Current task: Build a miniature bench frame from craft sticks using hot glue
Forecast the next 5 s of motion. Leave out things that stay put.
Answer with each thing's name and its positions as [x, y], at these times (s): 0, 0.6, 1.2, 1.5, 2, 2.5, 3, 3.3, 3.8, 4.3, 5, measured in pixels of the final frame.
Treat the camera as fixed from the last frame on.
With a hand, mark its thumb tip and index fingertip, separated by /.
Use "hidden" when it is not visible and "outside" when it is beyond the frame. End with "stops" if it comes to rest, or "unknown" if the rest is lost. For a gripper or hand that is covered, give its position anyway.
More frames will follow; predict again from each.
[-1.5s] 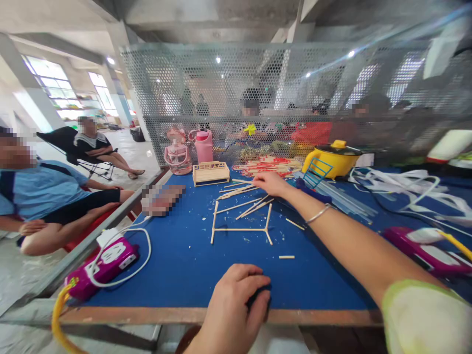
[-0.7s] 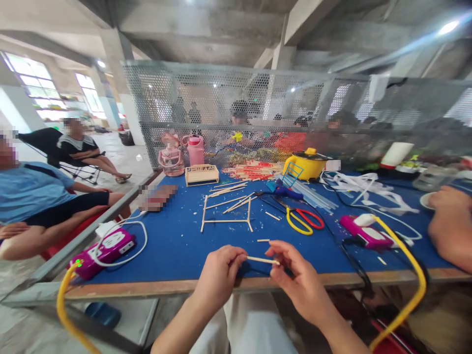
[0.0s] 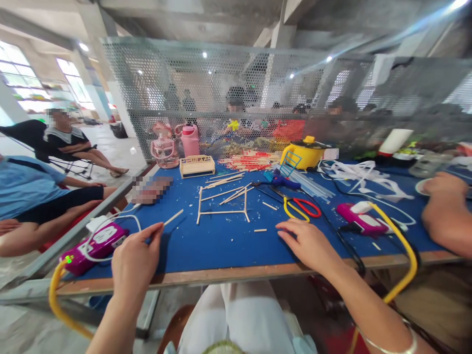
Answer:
long wooden stick: [171, 219] [180, 231] stops
wooden stick bench frame: [222, 212] [222, 212] [222, 212] [222, 212] [222, 212] [208, 210] stops
short wooden stick: [270, 206] [267, 203] [261, 184] [267, 201] stops
short wooden stick: [260, 230] [260, 230] [260, 230] [260, 230] [261, 223] [252, 193] [252, 194] [251, 193] [252, 194] [252, 194] [262, 198]
left hand: [164, 230]/[164, 228] [172, 236]/[169, 233] [235, 215]/[237, 211] [236, 193]/[240, 190] [251, 191]/[253, 189] [250, 192]/[253, 188] [250, 193]/[254, 190] [250, 192]/[253, 187] [248, 195]/[255, 190] stops
right hand: [282, 230]/[277, 229] [271, 204]/[272, 207] [261, 180]/[261, 180] [264, 205]/[263, 204] [264, 222]/[263, 227] [252, 196]/[250, 196] [253, 201]/[251, 201] [253, 201]/[251, 201] [251, 200]/[251, 199] [252, 200]/[250, 199] [263, 202]/[263, 205]

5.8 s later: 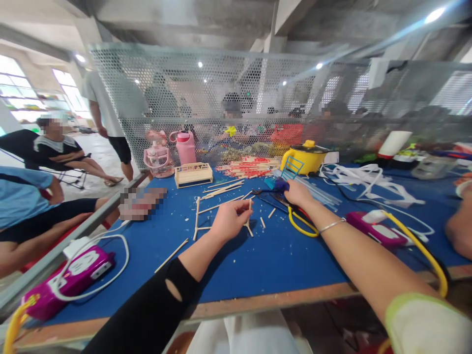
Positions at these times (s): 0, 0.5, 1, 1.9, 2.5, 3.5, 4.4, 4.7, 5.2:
wooden stick bench frame: [204, 228] [204, 228] [204, 228] [204, 228] [204, 227] [204, 228] [218, 228] stops
blue hot glue gun: [282, 186] [286, 213] [283, 225] [282, 226] [283, 225] [300, 213] [230, 246] [232, 244] [238, 246]
left hand: [251, 211]/[255, 211] [252, 211]/[255, 209] [252, 211]/[256, 212] [252, 212]/[256, 212] [252, 212]/[256, 213] [253, 217]/[253, 204] [252, 264]/[250, 248] [251, 267]/[250, 261] [257, 273]/[255, 265]
right hand: [284, 190]/[285, 185] [288, 225]/[284, 207] [285, 234]/[281, 217] [285, 235]/[281, 217] [283, 234]/[280, 218] [297, 224]/[301, 208] [310, 219]/[302, 193] [315, 184]/[318, 182] unknown

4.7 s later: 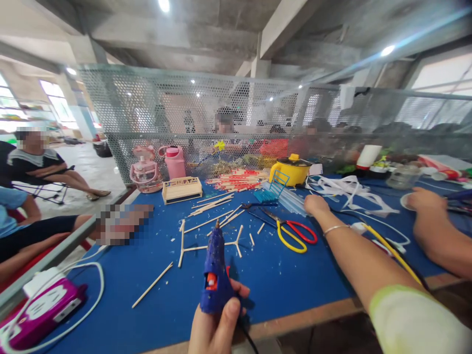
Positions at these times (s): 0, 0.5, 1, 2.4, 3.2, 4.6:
blue hot glue gun: [215, 270] [223, 272] [232, 267] [225, 257] [230, 253] [312, 256]
translucent glue stick: hidden hidden [300, 180] [320, 195] [275, 292] [455, 348]
left hand: [236, 293]/[236, 285] [241, 301]/[241, 290] [240, 299]/[242, 301] [233, 291]/[238, 285] [242, 296]/[236, 276] [284, 310]/[287, 288]

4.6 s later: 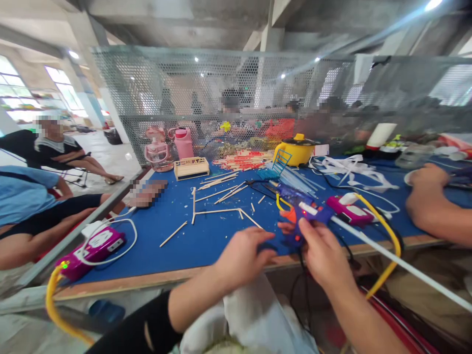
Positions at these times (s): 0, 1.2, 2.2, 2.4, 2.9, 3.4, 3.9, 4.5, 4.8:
wooden stick bench frame: [218, 211] [206, 209] [218, 211] stops
blue hot glue gun: [301, 210] [260, 171] [257, 178] [254, 174] [250, 182] [250, 182] [249, 185] [254, 180] [250, 183]
translucent glue stick: [395, 259] [300, 180] [302, 185] [300, 185] [296, 192] [296, 194] [301, 202] [301, 197] [300, 197]
left hand: [275, 247]/[279, 235] [243, 198]/[246, 198] [240, 222]/[230, 208] [237, 219]/[231, 209] [229, 208]/[232, 211] [236, 208]/[237, 210] [240, 208]/[239, 208] stops
right hand: [300, 217]/[287, 214] [250, 188]/[248, 184] [245, 191]/[247, 194] [243, 188]/[244, 192] [243, 195]/[245, 194] [241, 196]/[244, 195] [240, 198]/[242, 198] [242, 195]/[240, 191] [240, 196]/[242, 196]

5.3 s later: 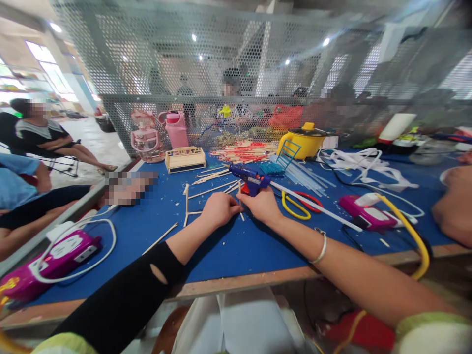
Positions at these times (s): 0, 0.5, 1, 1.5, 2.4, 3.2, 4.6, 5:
blue hot glue gun: [251, 179] [257, 176] [255, 179] [254, 179] [249, 182] [280, 172] [285, 179] [285, 179]
translucent glue stick: [316, 206] [316, 205] [319, 208] [317, 205] [316, 204] [282, 207] [281, 197] [281, 197]
left hand: [242, 207]/[238, 209] [239, 211]/[239, 211] [236, 210]/[240, 210] [248, 216]/[238, 215] [239, 208]/[238, 211] [240, 208]/[240, 210] [235, 205]/[236, 204] [235, 209]/[237, 208]
right hand: [240, 193]/[242, 193] [243, 191]/[244, 191] [244, 192]/[245, 192] [244, 192]/[245, 191] [240, 194]/[242, 193] [287, 176]/[285, 168] [241, 200]/[241, 205] [240, 201]/[240, 205]

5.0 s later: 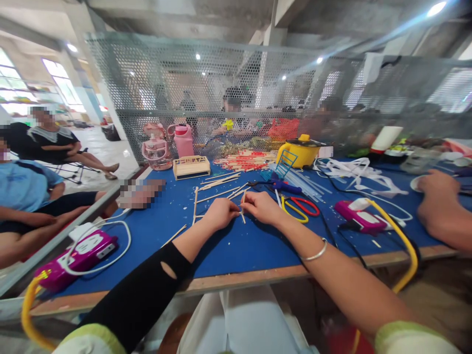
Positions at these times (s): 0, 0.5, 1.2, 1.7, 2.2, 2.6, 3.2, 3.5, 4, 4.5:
wooden stick bench frame: [218, 215] [218, 215] [219, 215] [217, 213] [214, 220] [209, 223] [200, 225] [202, 223] [209, 221] [210, 222]
bunch of loose wooden sticks: [237, 192] [237, 192] [237, 192] [237, 192] [237, 192] [237, 192] [221, 194] [220, 181] stops
left hand: [238, 213]/[240, 212] [238, 212]/[240, 212] [237, 211]/[240, 214] [237, 210]/[239, 214] [238, 219]/[239, 225] [222, 238]/[226, 248] [202, 243]/[210, 253] [203, 242]/[210, 251] [203, 239]/[216, 238] [211, 249]/[215, 249]
right hand: [243, 205]/[243, 209] [242, 204]/[243, 207] [250, 209]/[240, 206] [250, 208]/[242, 208] [254, 204]/[247, 203] [249, 222]/[237, 223] [229, 188]/[228, 190] [232, 178]/[230, 181] [235, 239]/[229, 234] [223, 247]/[218, 252]

